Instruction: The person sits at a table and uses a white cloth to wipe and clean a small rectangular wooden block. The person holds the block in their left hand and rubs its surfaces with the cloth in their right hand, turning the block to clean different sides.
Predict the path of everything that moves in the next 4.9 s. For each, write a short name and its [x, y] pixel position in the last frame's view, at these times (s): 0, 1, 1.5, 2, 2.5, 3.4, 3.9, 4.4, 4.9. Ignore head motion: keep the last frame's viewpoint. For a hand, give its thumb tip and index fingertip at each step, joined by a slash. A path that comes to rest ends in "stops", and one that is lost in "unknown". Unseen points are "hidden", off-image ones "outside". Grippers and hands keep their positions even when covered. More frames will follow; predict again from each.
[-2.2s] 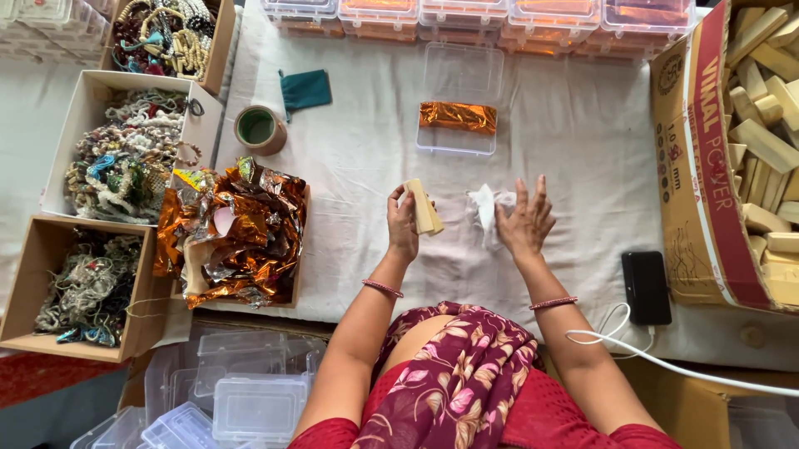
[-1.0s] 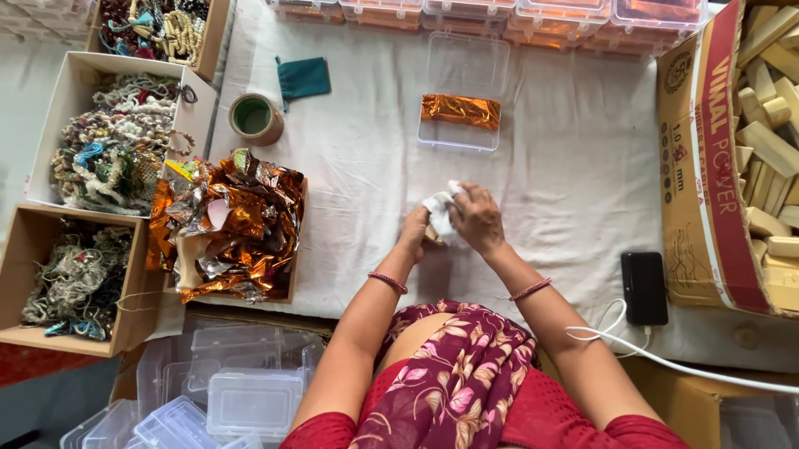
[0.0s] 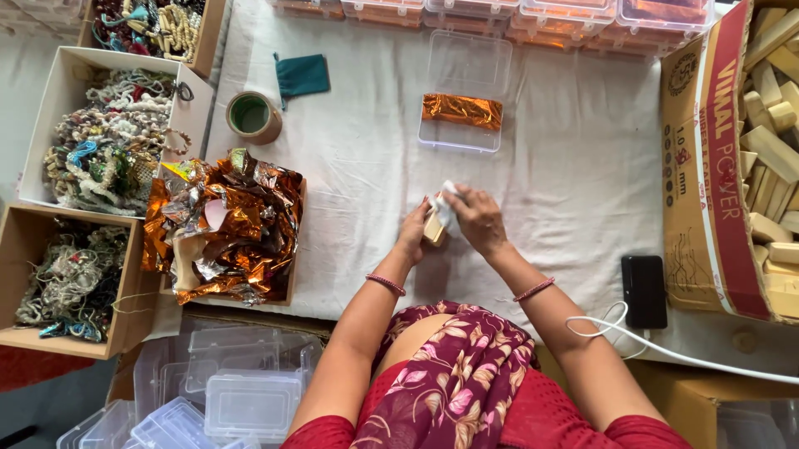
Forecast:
small rectangular wooden block: [436, 224] [438, 209] [432, 213] [431, 218] [423, 207] [436, 230] [440, 229] [436, 195] [435, 226]
white cloth: [446, 203] [437, 215] [449, 204] [434, 221] [440, 224] [450, 212] [457, 216] [423, 216] [439, 209]
left hand: [426, 198]/[442, 195] [420, 197]/[439, 197] [438, 231]/[420, 190] [432, 232]/[421, 197] [413, 197]/[416, 186] [437, 212]/[445, 201] [441, 213]/[451, 207] [420, 200]/[438, 198] [423, 204]/[436, 191]
right hand: [459, 207]/[447, 191] [447, 222]/[436, 211] [453, 218]/[446, 205] [445, 230]/[438, 225] [448, 240]/[444, 235] [471, 216]/[456, 189] [477, 213]/[456, 194] [440, 229]/[424, 221] [449, 221]/[442, 202]

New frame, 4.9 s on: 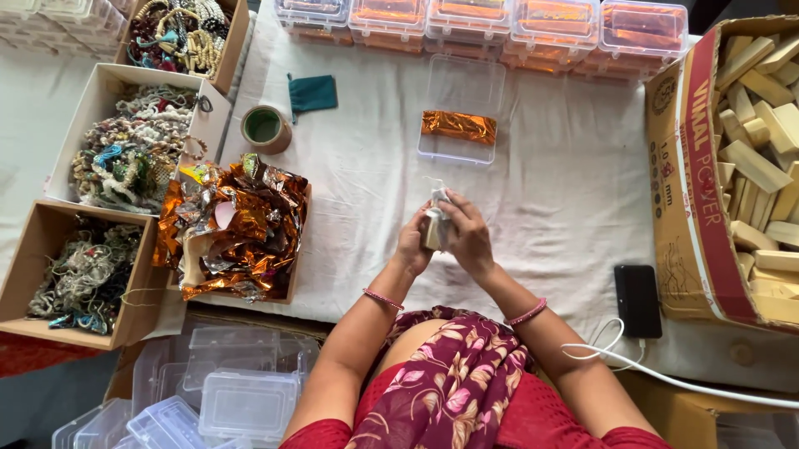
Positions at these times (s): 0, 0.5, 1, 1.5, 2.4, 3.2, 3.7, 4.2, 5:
small rectangular wooden block: [434, 231] [442, 211] [454, 222] [440, 224] [447, 229] [433, 230] [438, 222] [429, 231] [446, 223]
white cloth: [438, 210] [465, 215] [437, 224] [459, 211] [467, 216] [441, 219] [456, 196] [440, 205] [471, 196]
left hand: [424, 209]/[435, 198] [430, 209]/[425, 195] [430, 239]/[432, 220] [442, 241]/[422, 192] [440, 216]/[448, 223] [421, 214]/[432, 223] [426, 212]/[437, 223] [422, 212]/[433, 224] [439, 222]/[443, 215]
right hand: [447, 222]/[441, 203] [458, 214]/[457, 202] [444, 241]/[428, 224] [469, 225]/[462, 209] [476, 225]/[470, 208] [451, 219]/[441, 213] [459, 214]/[448, 199] [451, 224]/[435, 208] [478, 211]/[472, 190]

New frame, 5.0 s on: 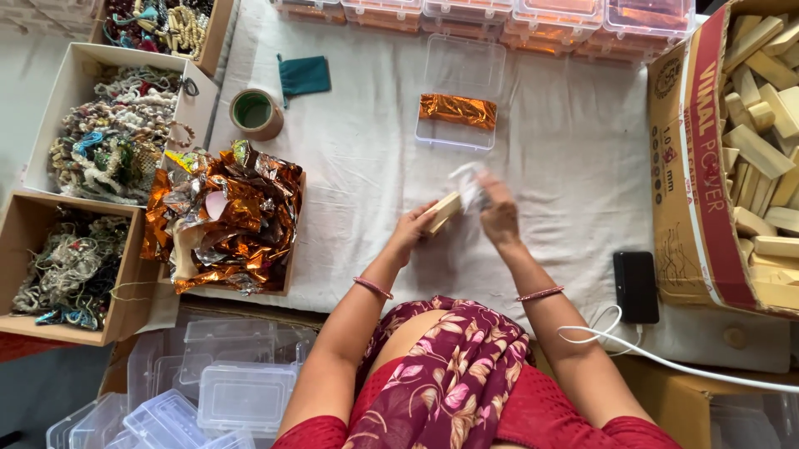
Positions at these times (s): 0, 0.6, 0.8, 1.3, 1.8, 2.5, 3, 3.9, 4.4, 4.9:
small rectangular wooden block: [442, 212] [428, 221] [429, 211] [447, 203] [446, 199] [428, 214] [423, 201] [439, 212] [424, 206] [416, 208]
white cloth: [468, 185] [433, 201] [444, 186] [439, 196] [435, 187] [451, 181] [408, 229] [452, 170] [433, 180] [425, 187]
left hand: [434, 212]/[438, 204] [422, 229]/[413, 185] [431, 227]/[406, 184] [416, 223]/[412, 187] [414, 223]/[412, 189] [430, 228]/[418, 186] [408, 188]/[416, 174] [437, 189]/[447, 180] [411, 176]/[424, 162] [407, 187]/[425, 179]
right hand: [475, 200]/[469, 178] [449, 220]/[431, 201] [452, 209]/[447, 188] [439, 219]/[435, 195] [427, 224]/[424, 199] [436, 203]/[445, 188] [415, 237]/[420, 219] [460, 167]/[462, 164] [435, 208]/[432, 183] [416, 218]/[417, 200]

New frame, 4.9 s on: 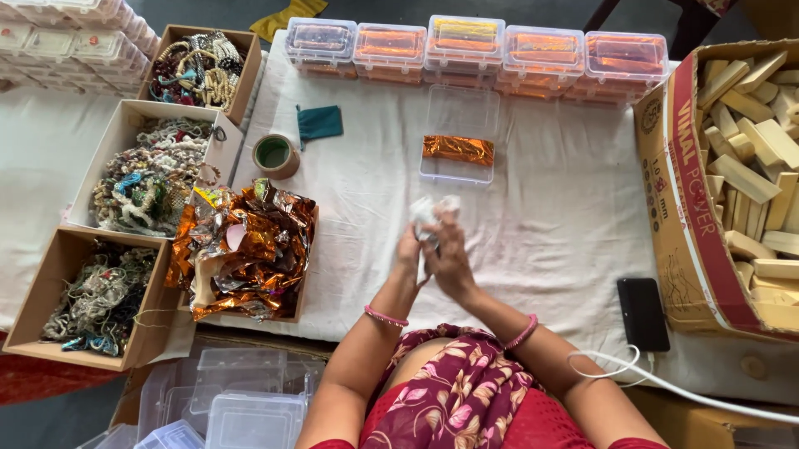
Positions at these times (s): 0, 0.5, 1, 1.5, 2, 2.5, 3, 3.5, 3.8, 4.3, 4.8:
small rectangular wooden block: [424, 239] [411, 219] [442, 229] [441, 244] [454, 234] [452, 237] [444, 250] [450, 229] [468, 228] [448, 252] [424, 228]
white cloth: [431, 215] [420, 228] [476, 202] [459, 206] [465, 205] [459, 215] [447, 219] [456, 203] [459, 214] [453, 224] [443, 235]
left hand: [416, 220]/[433, 213] [399, 210]/[409, 201] [438, 233]/[436, 230] [433, 229]/[448, 219] [445, 232]/[457, 214] [450, 232]/[452, 218] [435, 228]/[450, 222] [455, 228]/[454, 210] [469, 235]/[469, 215] [446, 236]/[459, 225] [418, 215]/[414, 218]
right hand: [423, 243]/[424, 227] [414, 255]/[415, 235] [470, 210]/[479, 200] [448, 232]/[453, 217] [474, 208]/[476, 199] [472, 208]/[464, 211] [444, 240]/[449, 212] [457, 211]/[456, 200] [484, 200]/[463, 210] [438, 257]/[446, 239] [442, 255]/[443, 242]

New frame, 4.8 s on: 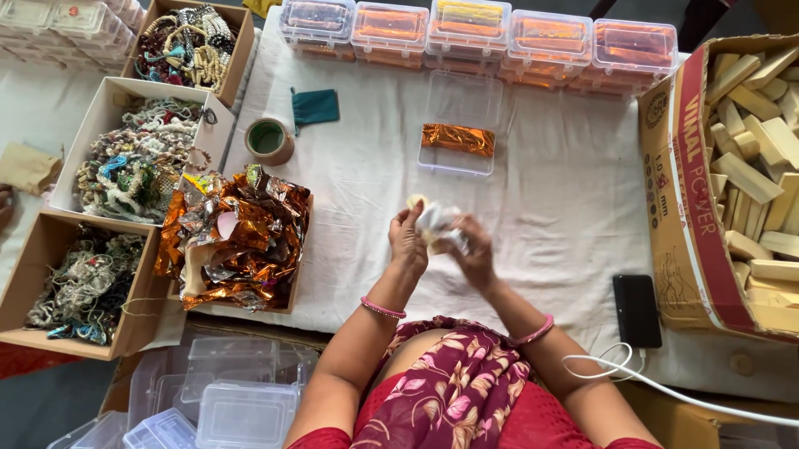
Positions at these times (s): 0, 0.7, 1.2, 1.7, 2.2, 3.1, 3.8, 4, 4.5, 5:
small rectangular wooden block: [421, 216] [444, 244] [433, 216] [444, 239] [436, 235] [435, 233] [428, 235] [433, 229] stops
white cloth: [441, 224] [442, 201] [447, 226] [452, 188] [449, 186] [448, 211] [449, 209] [463, 200] [465, 196] [453, 200]
left hand: [415, 202]/[411, 205] [444, 221]/[450, 211] [430, 203]/[425, 188] [435, 211]/[442, 200] [425, 208]/[438, 196] [430, 236]/[424, 204] [417, 240]/[413, 205] [434, 245]/[416, 202] stops
right hand: [439, 244]/[441, 231] [453, 205]/[447, 201] [451, 221]/[442, 210] [453, 215]/[451, 184] [445, 212]/[451, 182] [451, 244]/[440, 232] [439, 240]/[431, 232] [457, 226]/[452, 221] [458, 221]/[453, 214] [451, 228]/[445, 218]

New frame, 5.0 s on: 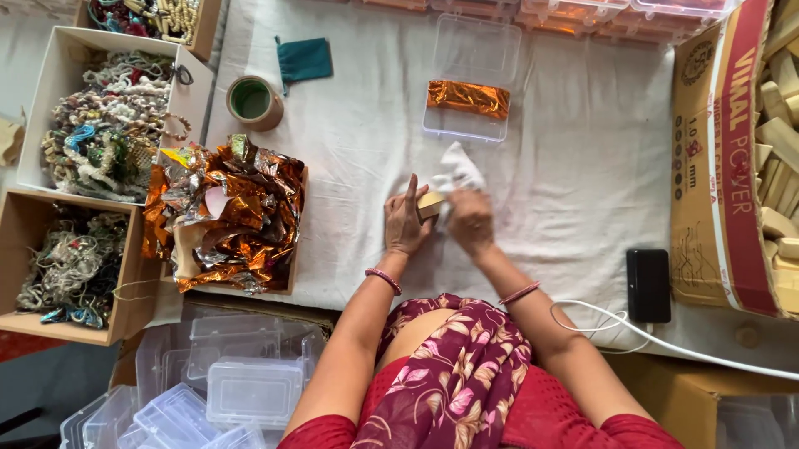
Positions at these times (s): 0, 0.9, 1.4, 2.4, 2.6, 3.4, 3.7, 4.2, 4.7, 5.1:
small rectangular wooden block: [432, 203] [424, 207] [424, 199] [435, 205] [430, 212] [427, 208] [423, 209] [429, 205] [415, 220] [421, 211]
white cloth: [457, 173] [442, 180] [448, 171] [465, 168] [447, 181] [447, 177] [446, 177] [456, 171] [435, 196] [444, 184]
left hand: [433, 216]/[410, 175] [422, 209]/[411, 174] [427, 212]/[411, 171] [437, 216]/[418, 180] [431, 219]/[419, 179] [418, 199]/[436, 215] [416, 197]/[430, 216] [416, 199]/[430, 214] [409, 198]/[428, 210] [415, 199]/[427, 217]
right hand: [455, 204]/[449, 193] [438, 216]/[427, 207] [447, 210]/[435, 199] [455, 202]/[449, 188] [442, 219]/[435, 206] [450, 220]/[435, 201] [447, 213]/[434, 205] [447, 206]/[439, 196] [431, 230]/[419, 219] [450, 224]/[432, 211]

